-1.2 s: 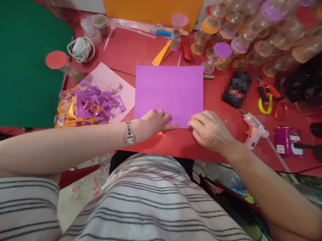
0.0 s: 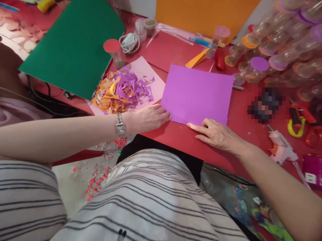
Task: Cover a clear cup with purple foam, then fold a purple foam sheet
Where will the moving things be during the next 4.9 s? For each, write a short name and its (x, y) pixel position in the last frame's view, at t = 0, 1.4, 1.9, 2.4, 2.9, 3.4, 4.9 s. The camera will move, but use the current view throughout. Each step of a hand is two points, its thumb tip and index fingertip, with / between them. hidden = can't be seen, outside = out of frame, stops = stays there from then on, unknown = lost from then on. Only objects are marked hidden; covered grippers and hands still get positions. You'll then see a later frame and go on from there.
purple foam sheet: (198, 96) (196, 95) (195, 94) (195, 95) (197, 94) (195, 95) (192, 92)
left hand: (157, 121)/(169, 121) (170, 129)/(177, 125) (168, 128)/(176, 124) (169, 128)/(177, 123) (169, 128)/(177, 122) (167, 129)/(178, 121) (155, 127)/(163, 121)
right hand: (195, 134)/(187, 126) (185, 124)/(182, 128) (183, 123)/(180, 126) (193, 125)/(191, 132) (207, 129)/(203, 135) (222, 132)/(222, 140) (183, 123)/(182, 129)

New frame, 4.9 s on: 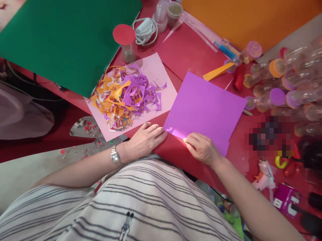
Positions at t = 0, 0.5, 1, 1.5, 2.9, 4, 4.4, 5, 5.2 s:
left hand: (159, 140)/(167, 134) (160, 142)/(164, 136) (162, 141)/(163, 136) (160, 139)/(163, 135) (173, 142)/(178, 138) (161, 138)/(167, 135) (156, 136)/(162, 132) (159, 138)/(163, 133) (160, 138)/(161, 135)
right hand: (188, 141)/(185, 146) (175, 134)/(173, 141) (169, 132)/(167, 138) (173, 134)/(171, 141) (199, 145)/(198, 151) (222, 157)/(220, 164) (221, 158)/(219, 164) (196, 141)/(194, 148) (178, 134)/(175, 140)

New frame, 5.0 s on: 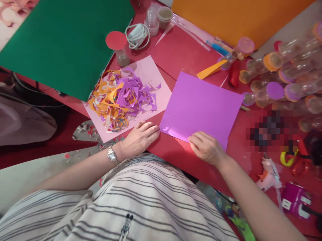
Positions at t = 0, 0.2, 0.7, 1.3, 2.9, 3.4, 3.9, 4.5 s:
purple foam sheet: (202, 110) (200, 110) (200, 110) (201, 113) hidden (182, 105) (190, 108) (195, 105)
red and black snips: hidden hidden hidden hidden outside outside (307, 136) (291, 131)
right hand: (192, 140)/(191, 147) (174, 134)/(172, 139) (163, 133)/(165, 139) (190, 142)/(186, 145) (285, 195)/(286, 191) (301, 147)/(306, 143) (287, 139)/(293, 138) (245, 135)/(257, 124)

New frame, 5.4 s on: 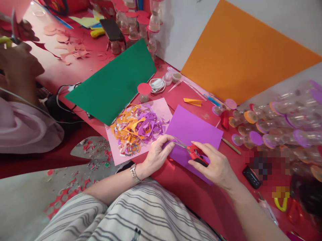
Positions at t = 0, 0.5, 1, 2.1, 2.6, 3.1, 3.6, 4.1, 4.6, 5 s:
purple foam sheet: (194, 139) (195, 139) (194, 141) (199, 148) (203, 150) (202, 152) (200, 145) stops
red and black snips: (195, 153) (192, 151) (191, 152) (228, 165) (217, 162) (206, 160) (197, 158) (195, 155) (193, 156) (192, 154)
right hand: (190, 159)/(191, 142) (187, 157)/(188, 142) (186, 157)/(186, 143) (217, 169)/(219, 155) unknown

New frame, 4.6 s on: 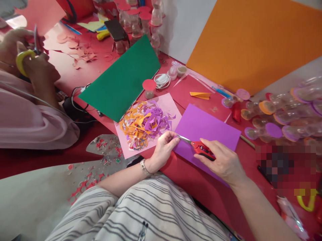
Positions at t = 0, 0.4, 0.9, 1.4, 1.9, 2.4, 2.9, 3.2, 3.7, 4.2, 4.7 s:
purple foam sheet: (207, 138) (207, 138) (206, 139) (202, 141) (200, 140) (201, 139) (212, 146) (217, 149) (210, 149) stops
red and black snips: (200, 148) (199, 147) (262, 179) (253, 196) stops
left hand: (183, 137)/(175, 141) (183, 137)/(175, 141) (176, 138)/(175, 135) (175, 135)/(174, 132) (174, 136)/(171, 132) (175, 136)/(173, 133) (181, 140)/(182, 138) (183, 160)/(195, 157) (186, 180)/(194, 168) (171, 167)/(175, 158) (174, 155)/(172, 146)
right hand: (195, 154)/(198, 139) (194, 154)/(198, 141) (248, 179)/(256, 170) (248, 190)/(251, 183) (292, 173)/(279, 168) (305, 184)/(295, 175) (244, 196)/(252, 187) (241, 199)/(247, 186) (199, 183)/(196, 171) (199, 183)/(196, 170) (198, 181)/(195, 169)

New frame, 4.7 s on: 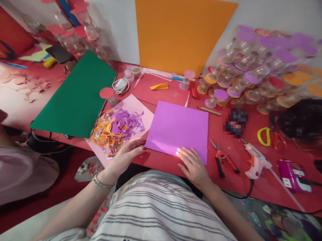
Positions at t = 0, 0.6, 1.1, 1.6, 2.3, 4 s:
purple foam sheet: (179, 130) (161, 110) (170, 123) (171, 129) (173, 130) (175, 122)
left hand: (145, 147)/(145, 141) (134, 143)/(130, 139) (193, 172)/(201, 170) (199, 169)/(194, 165) (146, 141)/(148, 141) (155, 124)/(152, 117)
right hand: (179, 163)/(174, 153) (185, 164)/(183, 153) (217, 163)/(218, 151) (196, 163)/(193, 152) (198, 159)/(193, 155) (196, 141)/(202, 144)

